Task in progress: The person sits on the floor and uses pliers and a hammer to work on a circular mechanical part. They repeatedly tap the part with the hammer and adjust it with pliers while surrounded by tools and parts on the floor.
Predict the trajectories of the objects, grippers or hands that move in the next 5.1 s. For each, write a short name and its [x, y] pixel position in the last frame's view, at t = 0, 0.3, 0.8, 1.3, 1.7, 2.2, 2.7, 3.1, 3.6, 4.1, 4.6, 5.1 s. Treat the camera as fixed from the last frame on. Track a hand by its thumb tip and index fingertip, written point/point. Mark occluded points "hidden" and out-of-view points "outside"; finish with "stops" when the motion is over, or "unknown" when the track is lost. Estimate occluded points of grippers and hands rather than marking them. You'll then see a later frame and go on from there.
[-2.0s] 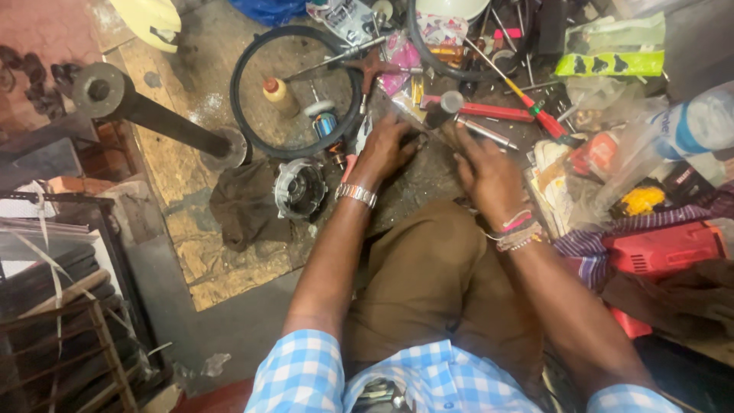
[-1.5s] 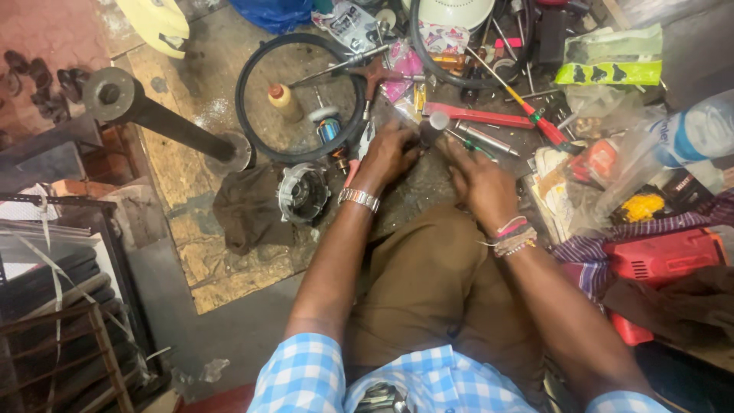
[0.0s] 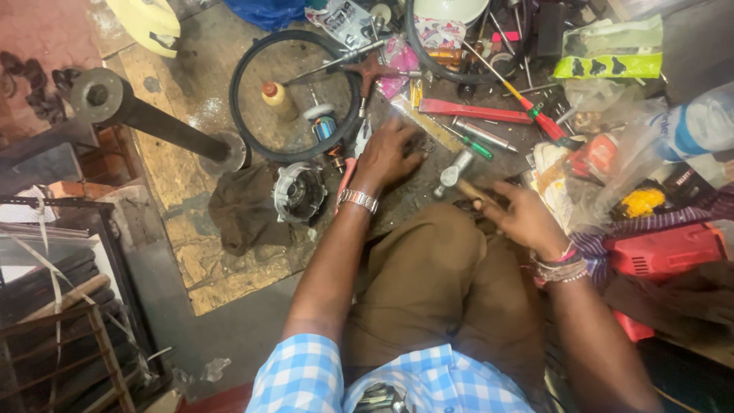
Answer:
long screwdriver with red and yellow handle: [523, 98] [523, 98] [523, 99] [518, 161] [512, 167] [507, 165] [507, 159] [498, 158] [502, 147] [506, 148] [474, 128] [492, 131]
right hand: [479, 207]/[485, 189] [480, 174]/[491, 169] [533, 110]/[531, 100] [548, 181]/[552, 168] [534, 186]/[534, 171] [529, 187]/[526, 171] [530, 180]/[527, 165] [523, 177]/[512, 164] [533, 167]/[526, 152] [533, 173]/[524, 157] [505, 123]/[515, 119] [521, 137]/[507, 112]

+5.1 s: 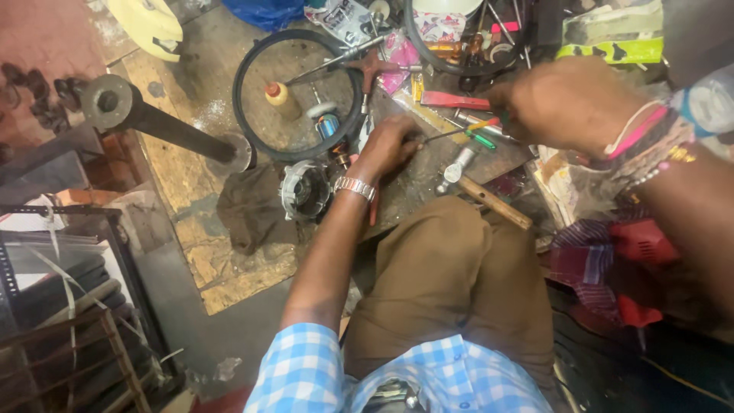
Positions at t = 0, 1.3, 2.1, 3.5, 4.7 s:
long screwdriver with red and yellow handle: [489, 122] [479, 140] [425, 122] [466, 124] [453, 134]
right hand: [517, 128]/[503, 104] [510, 146]/[503, 135] [392, 94]/[404, 93] [507, 77]/[519, 110] [480, 87]/[477, 123]

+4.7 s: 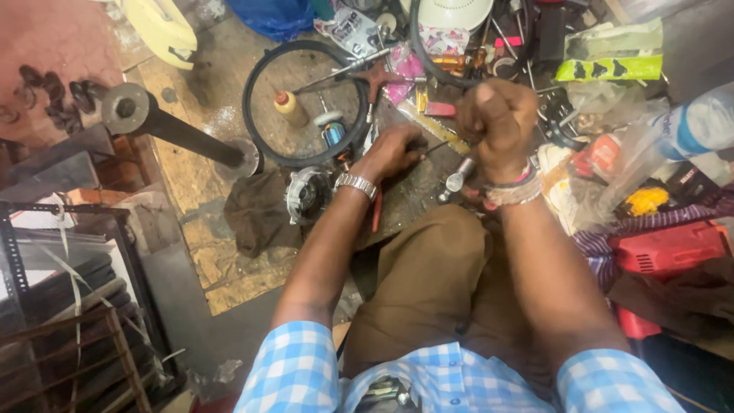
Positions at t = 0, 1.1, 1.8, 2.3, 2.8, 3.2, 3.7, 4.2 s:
ball-peen hammer with wooden handle: [473, 195] [473, 195] [473, 195] [473, 175] [459, 154] [465, 152] [472, 146] [466, 140]
long screwdriver with red and yellow handle: [460, 134] [420, 104] [510, 111] [507, 118] stops
right hand: [487, 88]/[484, 124] [403, 73]/[432, 69] [513, 171]/[517, 155] [473, 196]/[480, 169] [461, 177]/[463, 150] [464, 176]/[466, 150] [471, 172]/[476, 144] [466, 170]/[469, 142]

